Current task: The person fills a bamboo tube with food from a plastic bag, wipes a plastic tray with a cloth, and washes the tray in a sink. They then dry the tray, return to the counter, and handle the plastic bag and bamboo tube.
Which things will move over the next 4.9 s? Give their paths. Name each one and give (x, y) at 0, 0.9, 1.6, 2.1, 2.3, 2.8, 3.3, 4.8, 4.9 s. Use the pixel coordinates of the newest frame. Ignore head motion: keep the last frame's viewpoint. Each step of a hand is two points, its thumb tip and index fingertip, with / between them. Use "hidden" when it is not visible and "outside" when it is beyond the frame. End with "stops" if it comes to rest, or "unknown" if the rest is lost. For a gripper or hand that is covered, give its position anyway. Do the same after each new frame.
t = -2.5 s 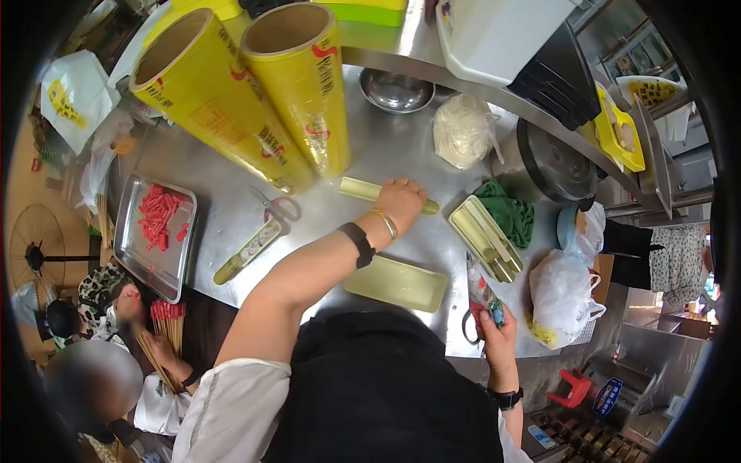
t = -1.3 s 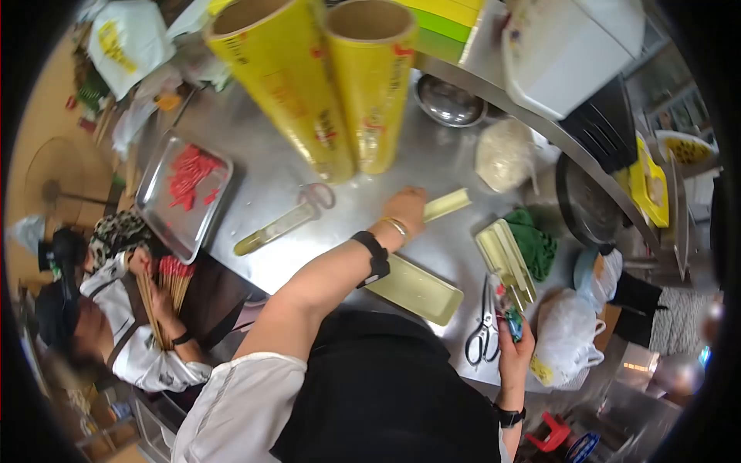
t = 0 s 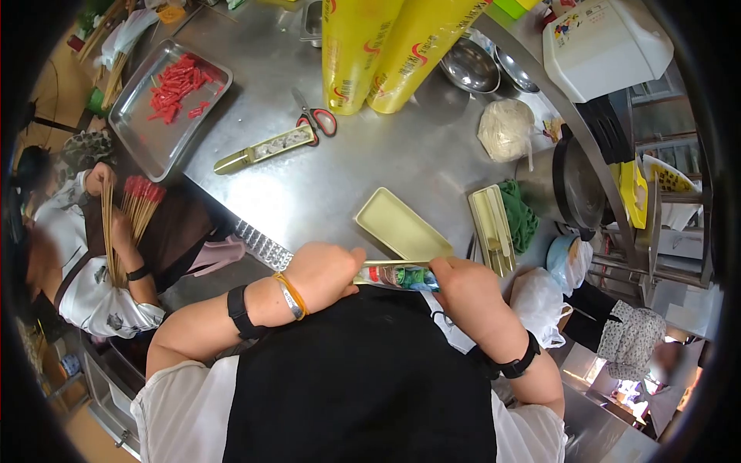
red and green plastic food bag: (408, 278) (406, 275) (413, 274) (420, 274) (421, 274) (428, 275) (435, 276) (449, 270) (449, 269)
right hand: (436, 287)/(438, 271) (412, 289)/(435, 273) (427, 288)/(442, 272) (442, 287)/(446, 273) (444, 287)/(446, 274) (449, 288)/(452, 275) (456, 292)/(458, 276) (461, 286)/(454, 266) (462, 282)/(455, 266)

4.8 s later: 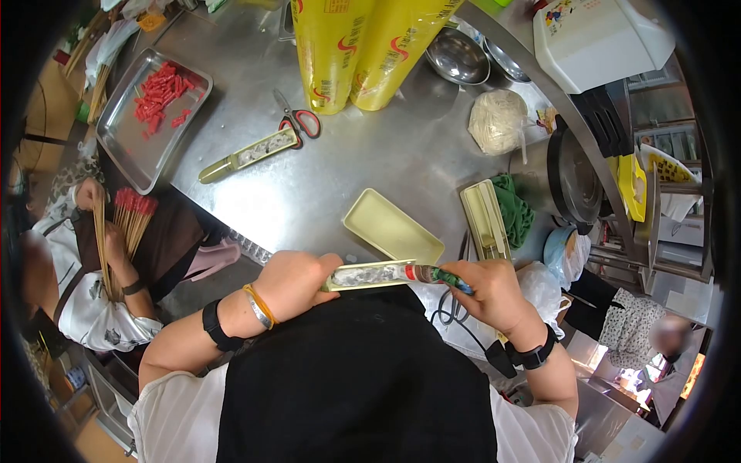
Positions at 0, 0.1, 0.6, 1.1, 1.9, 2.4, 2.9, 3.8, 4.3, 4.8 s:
red and green plastic food bag: (440, 275) (439, 274) (432, 270) (429, 273) (434, 274) (440, 274) (438, 271) (447, 273) (453, 266) (459, 264)
right hand: (453, 291)/(445, 271) (454, 287)/(446, 271) (442, 279)/(446, 262) (433, 287)/(438, 266) (439, 284)/(444, 275) (445, 283)/(452, 276) (435, 281)/(436, 270) (447, 279)/(446, 273) (451, 272)/(446, 266) (452, 272)/(447, 267)

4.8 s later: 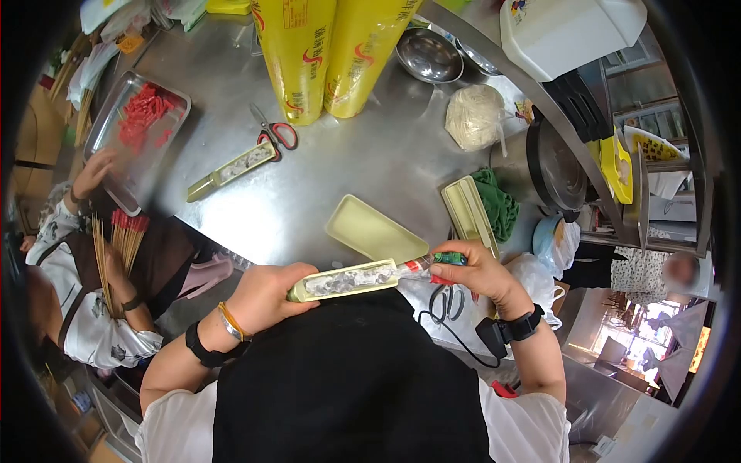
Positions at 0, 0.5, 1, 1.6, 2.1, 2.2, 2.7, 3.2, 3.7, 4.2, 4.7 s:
red and green plastic food bag: (438, 263) (445, 273) (451, 270) (480, 295) (507, 334) (510, 334) (506, 321) (509, 319) (507, 313) (488, 311) (481, 314)
green bamboo tube: (340, 281) (292, 213) (255, 183) (248, 188) stops
green bamboo tube: (474, 218) (474, 218) (474, 218) (474, 218) (474, 218) (474, 218) (473, 219) (485, 209) (413, 165) (364, 155) (382, 196)
left hand: (317, 303)/(316, 277) (276, 243)/(271, 221) (244, 204)/(236, 185) (351, 241)/(360, 221) (490, 266)/(501, 261) (486, 262)/(497, 258) (492, 266)/(497, 257) (521, 249)/(523, 248) (395, 143)/(385, 131) (340, 171)/(345, 145) (346, 211)/(343, 189)
right hand: (430, 271)/(426, 266) (446, 264)/(437, 254) (454, 265)/(448, 247) (470, 310)/(476, 267) (499, 341)/(507, 318) (504, 340)/(510, 315) (502, 327)/(508, 303) (502, 328)/(510, 303) (499, 324)/(509, 294) (479, 323)/(487, 295) (475, 319)/(474, 300)

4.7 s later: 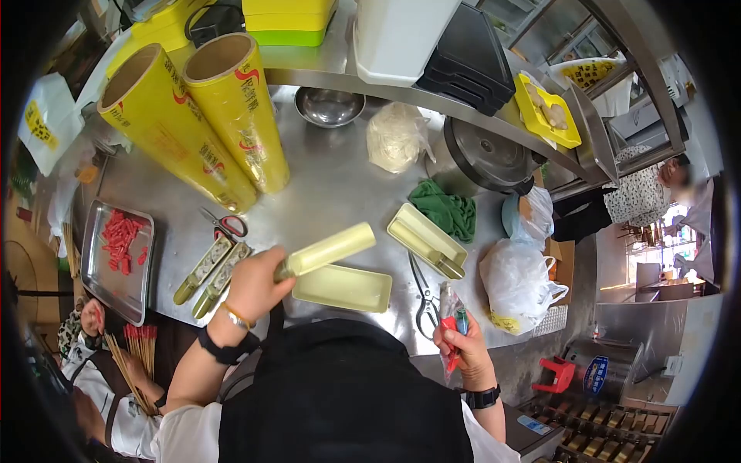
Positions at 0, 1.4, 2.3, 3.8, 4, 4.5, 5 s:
red and green plastic food bag: (453, 324) (378, 324) (366, 333) (373, 330) stops
green bamboo tube: (324, 251) (347, 326) (341, 335) stops
left hand: (292, 278)/(283, 261) (327, 338)/(319, 325) (317, 349)/(309, 335) stops
right hand: (445, 332)/(444, 312) (386, 334)/(400, 316) (378, 342)/(388, 328) (380, 337)/(393, 327) (374, 336)/(390, 325) (379, 332)/(393, 319) (376, 333)/(387, 319)

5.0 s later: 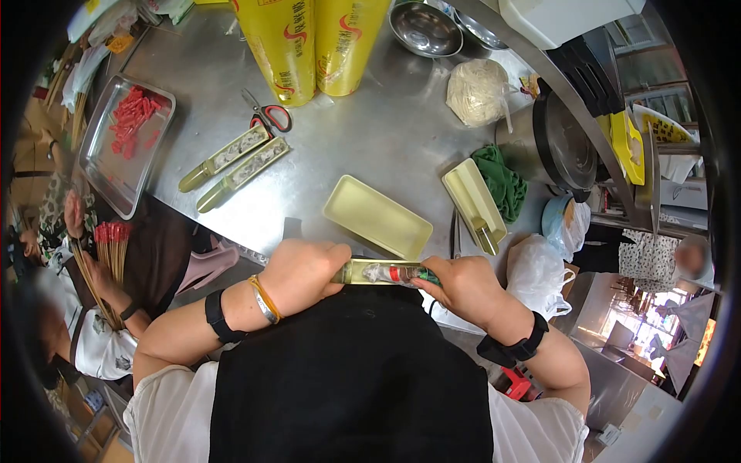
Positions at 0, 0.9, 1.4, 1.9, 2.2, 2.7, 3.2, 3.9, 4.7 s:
red and green plastic food bag: (413, 274) (432, 274) (448, 273) (448, 271) (443, 272) (441, 273) (450, 272) (453, 267) (455, 265)
left hand: (335, 282)/(337, 263) (333, 284)/(330, 266) (327, 280)/(325, 265) (330, 282)/(329, 266) (330, 282)/(330, 267) (331, 285)/(333, 263) (328, 283)/(329, 264) (329, 281)/(325, 267) (325, 280)/(322, 267)
right hand: (417, 284)/(431, 272) (436, 279)/(439, 273) (454, 257)/(449, 280) (437, 281)/(443, 284) (437, 282)/(438, 275) (435, 280)/(438, 277) (442, 279)/(442, 277) (443, 277)/(436, 271) (438, 271)/(439, 269)

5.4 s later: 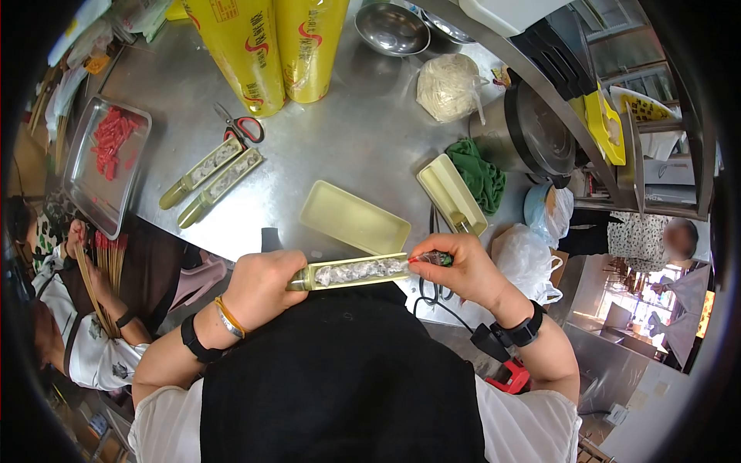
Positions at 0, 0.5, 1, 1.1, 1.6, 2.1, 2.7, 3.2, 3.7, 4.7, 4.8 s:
red and green plastic food bag: (432, 259) (435, 264) (442, 271) (445, 268) (444, 282) (477, 270) (482, 270) (478, 273) (470, 268) (464, 233) (458, 217)
green bamboo tube: (346, 272) (342, 271) (336, 264) (335, 262) (343, 270) (350, 265) (357, 269) (368, 262) (363, 259) (344, 128) (344, 128)
left hand: (301, 286)/(296, 272) (298, 287)/(292, 274) (292, 285)/(284, 269) (289, 284)/(282, 267) (291, 289)/(283, 272) (299, 282)/(294, 264) (304, 283)/(297, 265) (319, 277)/(313, 257) (315, 272)/(308, 256) (366, 203)/(369, 163) (413, 241)/(419, 200)
right hand: (415, 266)/(411, 261) (419, 263)/(404, 257) (426, 274)/(406, 251) (433, 271)/(415, 244) (429, 290)/(400, 268) (411, 290)/(373, 255) (411, 294)/(378, 254) (397, 290)/(349, 264) (391, 289)/(350, 257) (506, 196)/(481, 176) (502, 178)/(474, 155)

